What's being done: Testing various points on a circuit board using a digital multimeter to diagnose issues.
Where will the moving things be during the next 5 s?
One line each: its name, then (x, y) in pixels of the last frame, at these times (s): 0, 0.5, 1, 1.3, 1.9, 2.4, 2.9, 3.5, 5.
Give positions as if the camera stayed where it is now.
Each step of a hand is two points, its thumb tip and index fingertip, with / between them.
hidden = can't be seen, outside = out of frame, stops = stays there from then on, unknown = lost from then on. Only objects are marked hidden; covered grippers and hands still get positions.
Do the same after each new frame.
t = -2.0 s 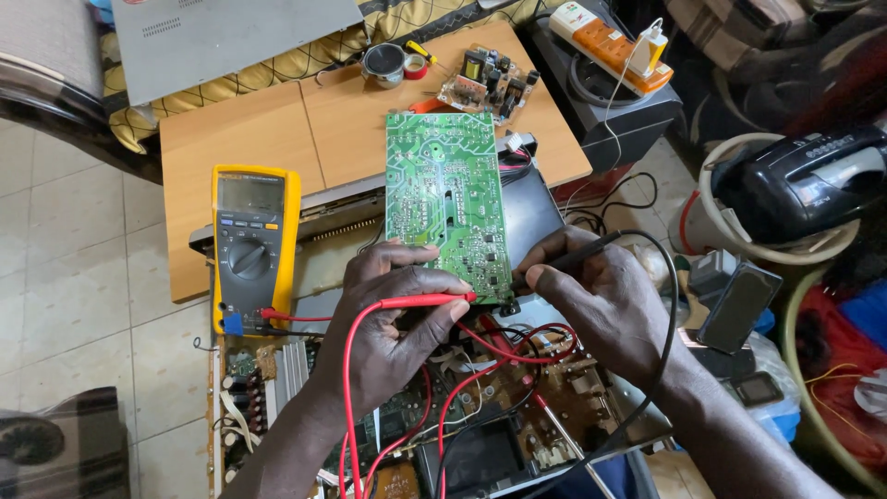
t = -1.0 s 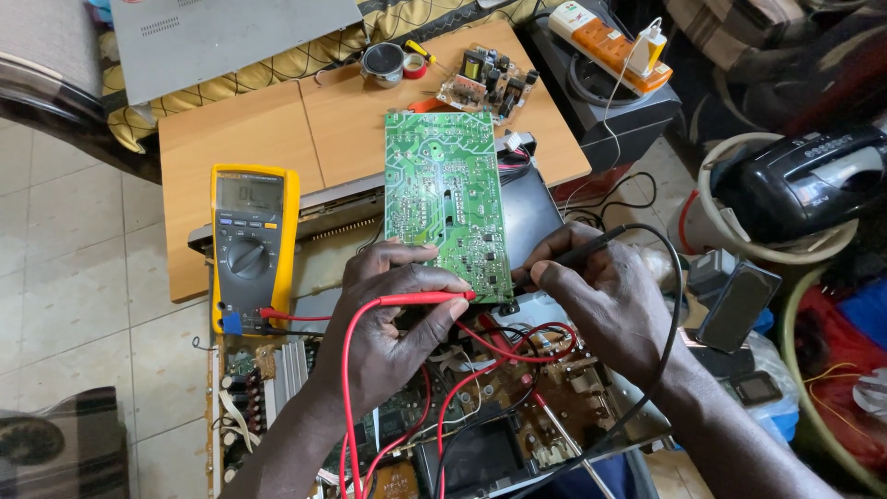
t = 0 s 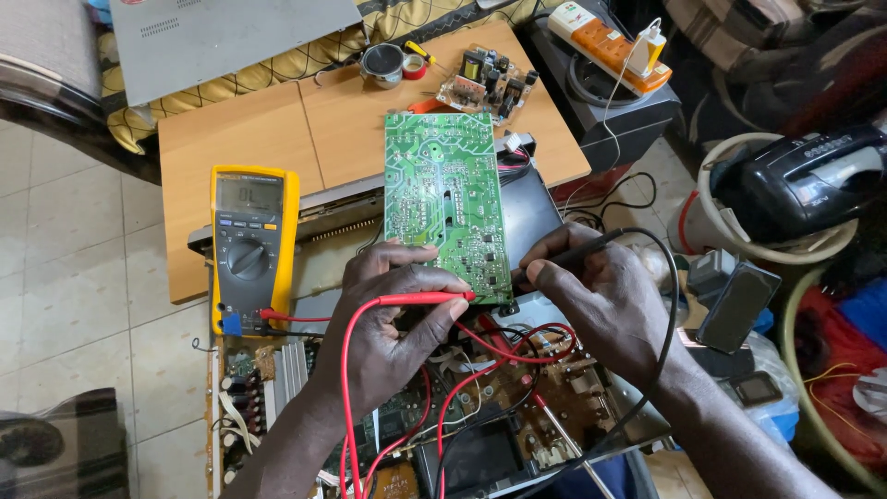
black multimeter probe: (568, 256) (569, 254) (569, 252) (571, 252) (573, 251) (572, 250) (559, 268) (556, 267) (562, 282)
green circuit board: (445, 204) (445, 205) (445, 206) (444, 205) (443, 204) (444, 204) (442, 204) (436, 197) (443, 186)
left hand: (460, 309)/(462, 294) (460, 309)/(462, 294) (459, 308)/(462, 292) (461, 309)/(461, 293) (461, 306)/(461, 294) (458, 304)/(461, 293) (456, 304)/(459, 292) (456, 294)/(457, 283) (450, 285)/(453, 269)

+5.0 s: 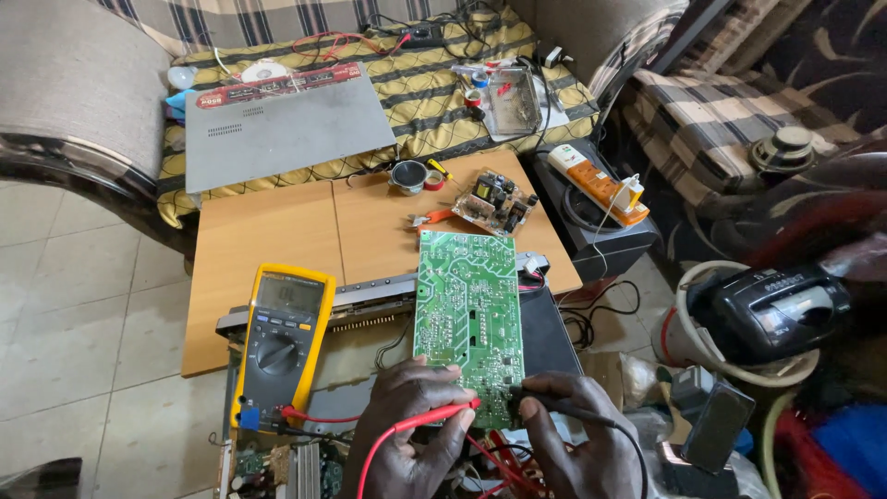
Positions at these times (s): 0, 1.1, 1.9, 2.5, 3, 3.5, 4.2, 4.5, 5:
red multimeter probe: (437, 414) (442, 452) stops
black multimeter probe: (561, 408) (571, 430) (568, 431) (566, 454) (567, 447) (559, 436) stops
green circuit board: (468, 322) (472, 373) (467, 373) (462, 388) (467, 394) (465, 387) stops
left hand: (469, 409)/(472, 394) (472, 453)/(476, 438) (466, 453)/(470, 441) stops
right hand: (529, 398)/(526, 382) (538, 431)/(531, 414) (532, 440)/(535, 427) (528, 458)/(527, 447) (525, 458)/(518, 433) (522, 444)/(511, 424) stops

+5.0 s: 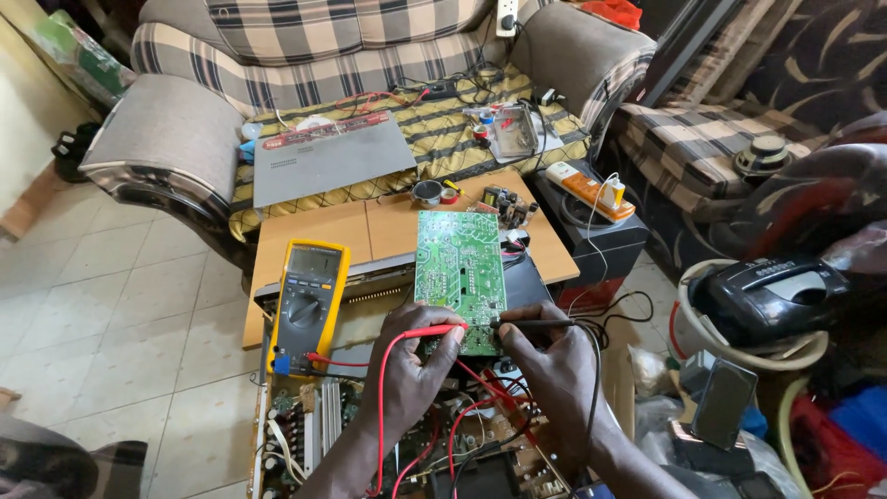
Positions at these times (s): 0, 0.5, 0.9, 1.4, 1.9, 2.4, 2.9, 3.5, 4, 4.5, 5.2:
red multimeter probe: (435, 330) (436, 330) (436, 331) (436, 330) (435, 330) (434, 329) (378, 317) (386, 325) (409, 342) (423, 336) (428, 332)
black multimeter probe: (535, 323) (536, 323) (535, 323) (537, 321) (535, 321) (535, 320) (537, 318) (562, 308) (553, 309) (542, 313) (538, 320)
left hand: (460, 332)/(463, 327) (461, 332)/(465, 329) (461, 332)/(465, 330) (460, 331)/(464, 329) (461, 333)/(465, 331) (463, 330)/(464, 325) (405, 310)/(406, 308) (413, 318)/(416, 318) (437, 338)/(438, 339) (450, 335)/(452, 330) (455, 336)/(455, 333)
right hand: (505, 328)/(497, 325) (504, 328)/(498, 326) (504, 328)/(499, 325) (507, 328)/(501, 323) (506, 328)/(500, 326) (503, 327)/(496, 318) (509, 327)/(503, 324) (530, 311)/(528, 310) (522, 316)/(518, 313) (510, 315)/(506, 311) (506, 328)/(503, 322)

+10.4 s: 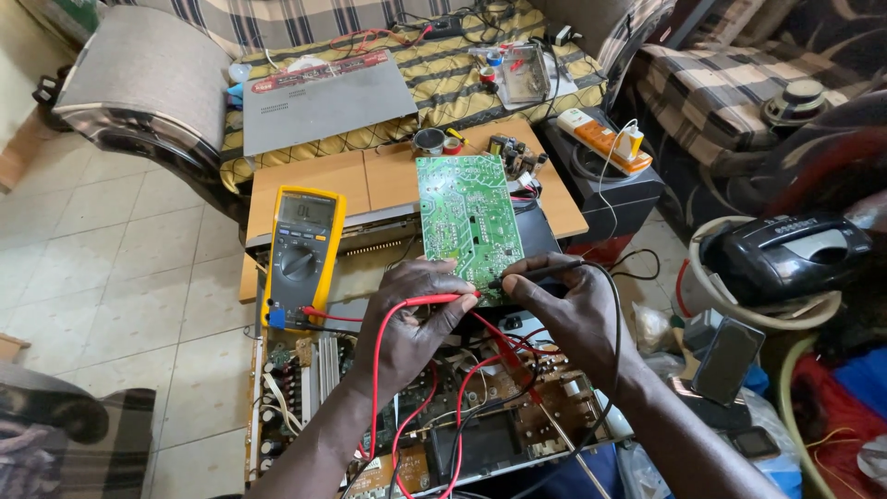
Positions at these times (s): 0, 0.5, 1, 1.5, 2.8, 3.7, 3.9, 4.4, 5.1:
red multimeter probe: (441, 298) (439, 304) (443, 318) stops
left hand: (472, 298)/(469, 290) (468, 306)/(459, 293) (473, 310)/(456, 310) stops
right hand: (502, 282)/(502, 280) (504, 278)/(503, 275) (511, 266)/(507, 260) (503, 272)/(501, 271) stops

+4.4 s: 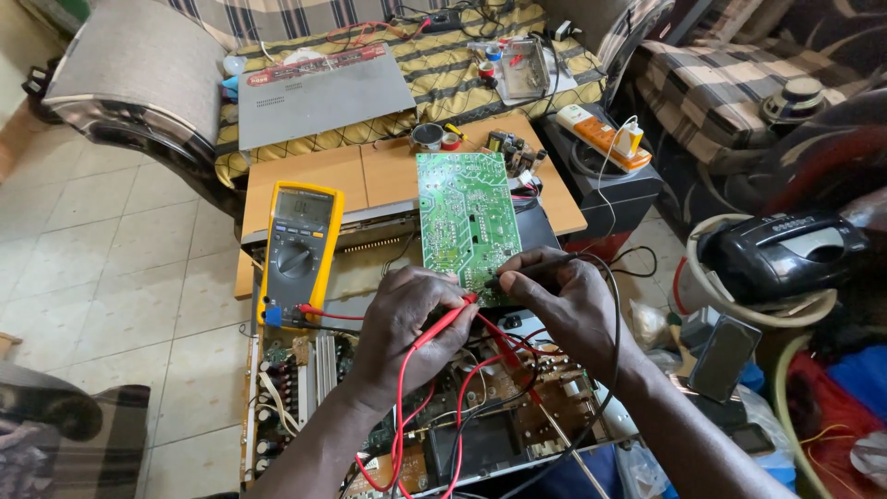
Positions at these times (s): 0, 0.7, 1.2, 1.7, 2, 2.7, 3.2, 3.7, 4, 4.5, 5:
red multimeter probe: (445, 320) (444, 321) (445, 321) (445, 320) (433, 317) (390, 295) (402, 305) (414, 305) (408, 301) (389, 294) (396, 294)
black multimeter probe: (534, 269) (534, 270) (535, 269) (538, 267) (543, 265) (551, 260) (558, 256) (556, 259) (573, 259) (580, 265) (568, 284)
left hand: (471, 308)/(458, 310) (470, 308)/(457, 310) (467, 309)/(457, 308) (470, 307)/(458, 309) (464, 300)/(451, 303) (420, 273)/(411, 277) (431, 281)/(422, 286) (444, 286)/(434, 290) (442, 279)/(431, 283) (421, 271)/(411, 277) (429, 273)/(419, 276)
right hand: (499, 275)/(497, 274) (500, 273)/(496, 273) (500, 271)/(496, 274) (504, 268)/(500, 272) (510, 265)/(503, 270) (516, 261)/(509, 262) (527, 256)/(520, 257) (521, 261)/(516, 260) (545, 254)/(537, 250) (561, 261)/(558, 248) (545, 290)/(555, 265)

